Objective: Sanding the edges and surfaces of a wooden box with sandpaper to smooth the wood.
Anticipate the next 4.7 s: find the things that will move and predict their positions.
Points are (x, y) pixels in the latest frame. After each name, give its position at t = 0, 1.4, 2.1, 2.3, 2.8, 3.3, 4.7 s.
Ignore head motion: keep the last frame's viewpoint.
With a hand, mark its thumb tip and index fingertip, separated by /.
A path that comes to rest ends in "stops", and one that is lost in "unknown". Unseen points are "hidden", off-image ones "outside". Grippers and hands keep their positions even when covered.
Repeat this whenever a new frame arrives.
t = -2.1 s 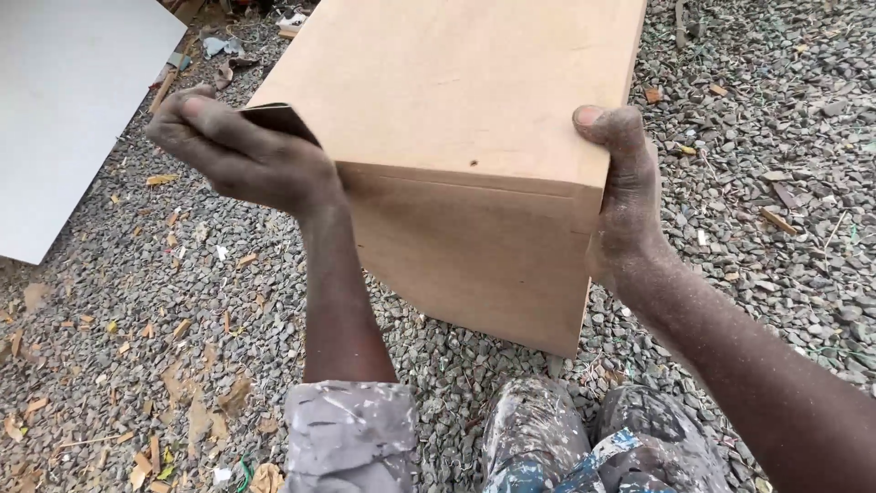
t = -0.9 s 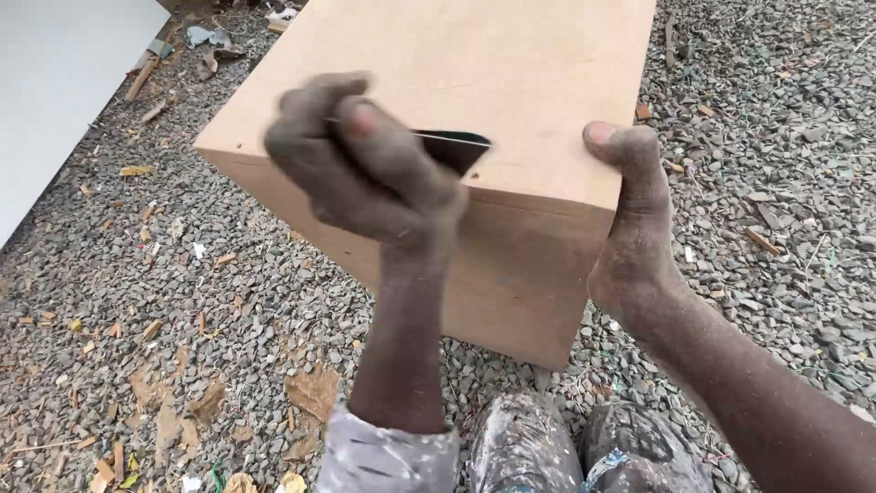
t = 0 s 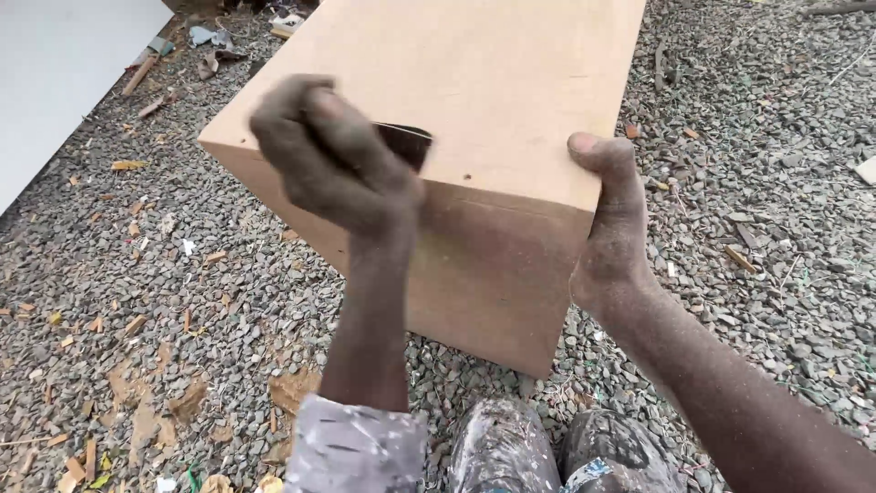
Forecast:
folded dark sandpaper sheet: (394, 145) (236, 103) (704, 183) (251, 116) (377, 126) (500, 160) (467, 356)
left hand: (369, 64)/(361, 55) (190, 93)/(205, 74) (204, 93)/(214, 73) (198, 88)/(216, 75) (340, 103)/(343, 90) (453, 120)/(437, 95) (413, 321)/(434, 307)
right hand: (592, 134)/(577, 136) (597, 136)/(588, 115) (587, 139)/(569, 119) (584, 148)/(579, 125) (591, 149)/(574, 128) (598, 147)/(579, 142) (496, 161)/(487, 130)

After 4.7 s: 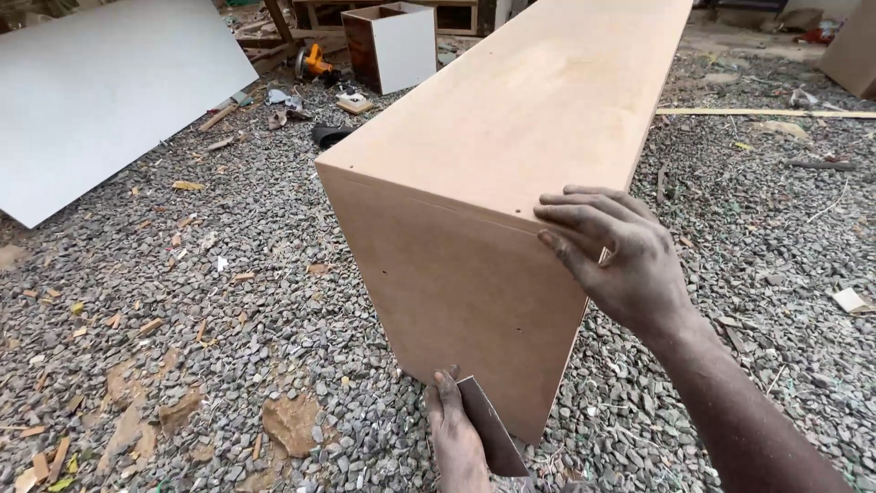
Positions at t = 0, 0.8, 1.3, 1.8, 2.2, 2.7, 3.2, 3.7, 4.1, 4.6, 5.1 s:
folded dark sandpaper sheet: (487, 427) (520, 293) (516, 310) (518, 336) (492, 339) (402, 249) (391, 237) (357, 224) (386, 239) (352, 220) (336, 221)
left hand: (441, 382)/(459, 374) (483, 276)/(461, 270) (477, 299)/(464, 279) (514, 298)/(484, 286) (478, 297)/(458, 293) (381, 222)/(350, 219) (369, 201)/(362, 213) (332, 204)/(323, 209) (358, 213)/(342, 218) (325, 198)/(318, 209) (317, 198)/(307, 207)
right hand: (546, 247)/(543, 221) (571, 255)/(564, 241) (596, 258)/(583, 217) (573, 258)/(560, 220) (531, 241)/(558, 218) (425, 225)/(395, 184) (403, 216)/(362, 175) (408, 224)/(361, 186) (405, 225)/(356, 187) (398, 222)/(354, 181) (392, 220)/(351, 182)

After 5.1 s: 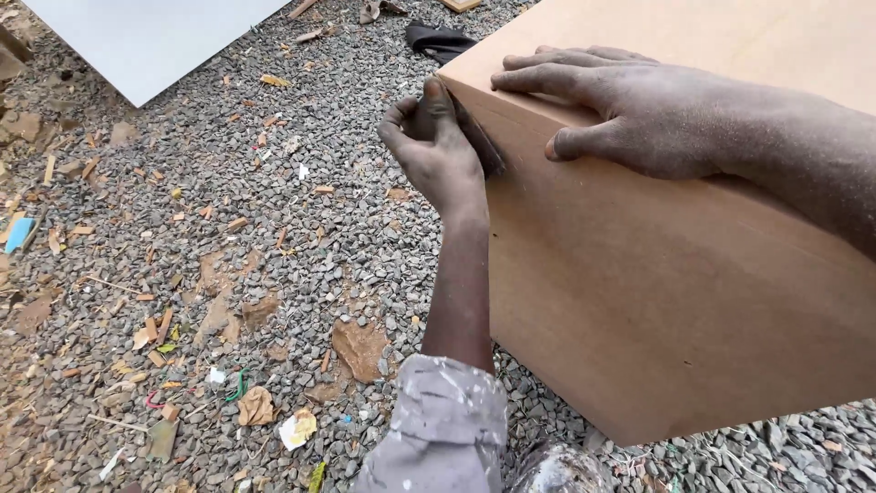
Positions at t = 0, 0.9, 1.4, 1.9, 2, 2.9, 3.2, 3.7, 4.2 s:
folded dark sandpaper sheet: (465, 130) (478, 136) (519, 158) (526, 163) (517, 152) (508, 147) (505, 143) (538, 155) (436, 125)
left hand: (454, 91)/(428, 102) (459, 97)/(436, 111) (504, 116)/(469, 117) (489, 110)/(456, 114) (500, 116)/(468, 120) (493, 109)/(459, 111) (491, 111)/(460, 116) (496, 100)/(462, 113) (415, 78)/(402, 99)
right hand: (550, 143)/(502, 75) (559, 156)/(511, 87) (559, 145)/(509, 81) (551, 142)/(505, 74) (556, 147)/(509, 80) (564, 145)/(512, 77) (557, 146)/(510, 80) (569, 141)/(515, 76) (560, 135)/(516, 69)

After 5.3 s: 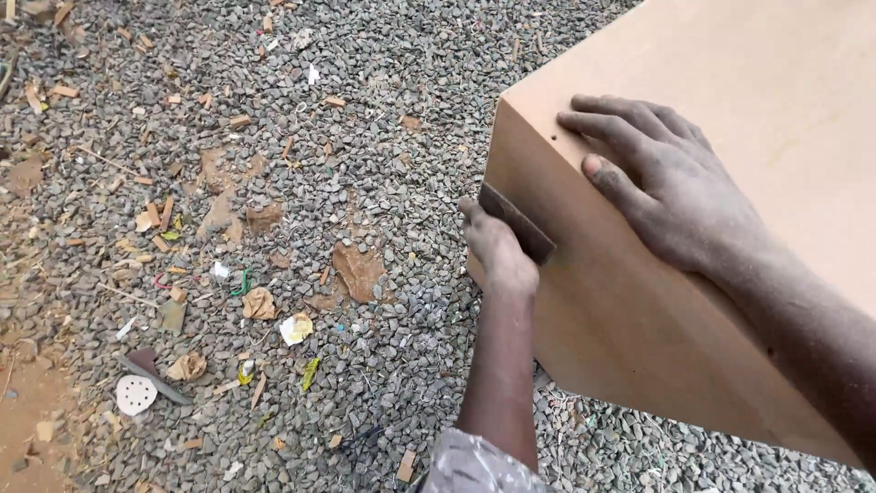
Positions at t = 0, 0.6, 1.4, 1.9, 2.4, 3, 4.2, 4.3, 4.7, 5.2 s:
folded dark sandpaper sheet: (516, 223) (569, 192) (672, 300) (601, 253) (664, 294) (602, 250) (595, 242) (555, 213) (596, 239) (576, 207)
left hand: (463, 207)/(489, 196) (494, 179)/(521, 177) (734, 313)/(663, 274) (685, 273)/(617, 237) (743, 312)/(672, 267) (709, 251)/(610, 224) (674, 251)/(613, 216) (640, 226)/(584, 193) (662, 244)/(601, 208) (650, 222)/(593, 185)
right hand: (591, 166)/(570, 122) (536, 85)/(556, 124) (557, 114)/(572, 156) (562, 130)/(572, 176) (570, 117)/(570, 142) (567, 112)/(565, 138) (565, 108)/(570, 138) (564, 110)/(571, 141) (562, 108)/(564, 135) (568, 114)/(562, 136)

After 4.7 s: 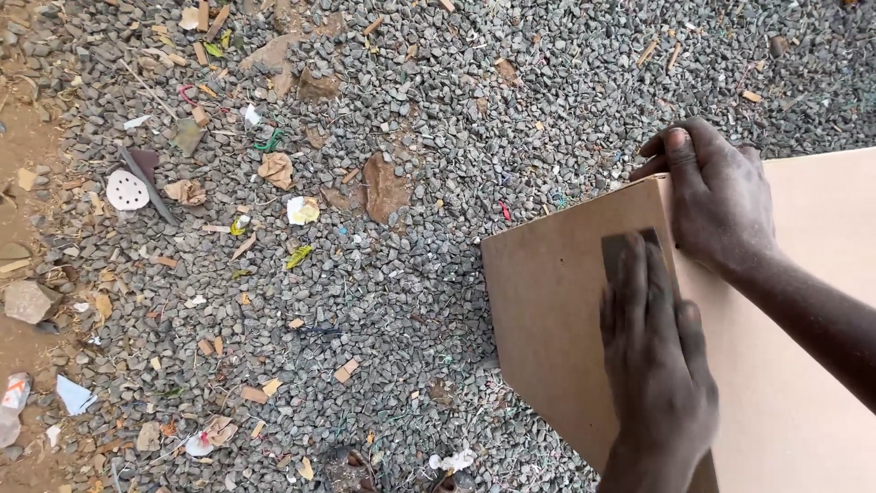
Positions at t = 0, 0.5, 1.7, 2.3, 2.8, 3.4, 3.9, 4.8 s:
folded dark sandpaper sheet: (631, 263) (633, 228) (642, 265) (631, 219) (612, 407) (667, 344) (642, 270) (688, 434)
left hand: (684, 297)/(651, 240) (685, 274)/(659, 218) (688, 302)/(656, 244) (689, 266)/(653, 201) (609, 449)/(592, 400) (692, 324)/(701, 341) (708, 312)/(684, 266) (654, 390)/(685, 403)
right hand: (670, 134)/(650, 158) (672, 142)/(649, 157) (676, 160)/(695, 99) (693, 175)/(697, 110) (711, 204)/(743, 119) (676, 222)/(658, 209) (710, 200)/(688, 169) (725, 173)/(685, 125)

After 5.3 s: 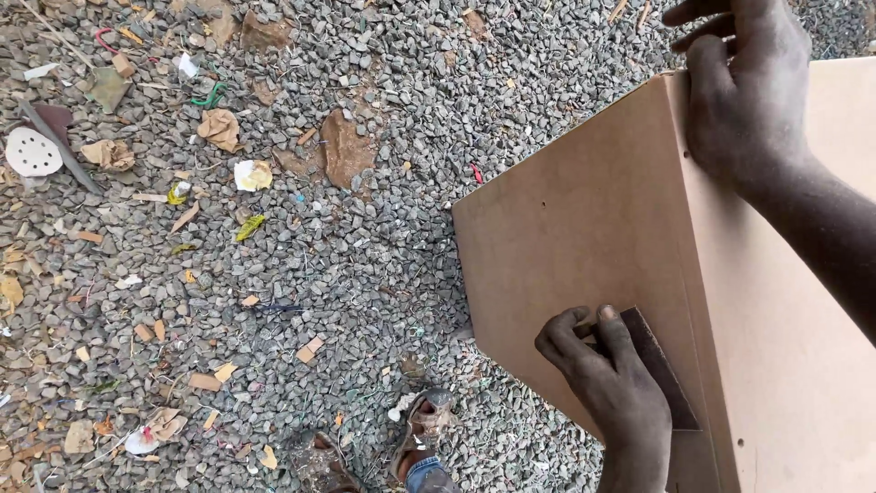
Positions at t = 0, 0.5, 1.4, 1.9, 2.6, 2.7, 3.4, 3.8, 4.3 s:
folded dark sandpaper sheet: (649, 367) (645, 375) (659, 200) (652, 264) (645, 163) (642, 222) (666, 151) (636, 152) (647, 210)
left hand: (606, 312)/(590, 318) (596, 315)/(591, 332) (589, 193)/(561, 179) (599, 240)/(586, 224) (585, 141)/(560, 123) (593, 202)/(582, 191) (594, 119)/(580, 90) (576, 133)/(559, 114) (598, 193)/(588, 178)
right hand: (724, 49)/outside (723, 211)/(712, 171) (677, 96)/(640, 97) (677, 91)/(633, 96) (692, 94)/(640, 103) (692, 90)/(634, 99) (701, 82)/(643, 99) (705, 76)/(638, 92) (699, 80)/(642, 93)

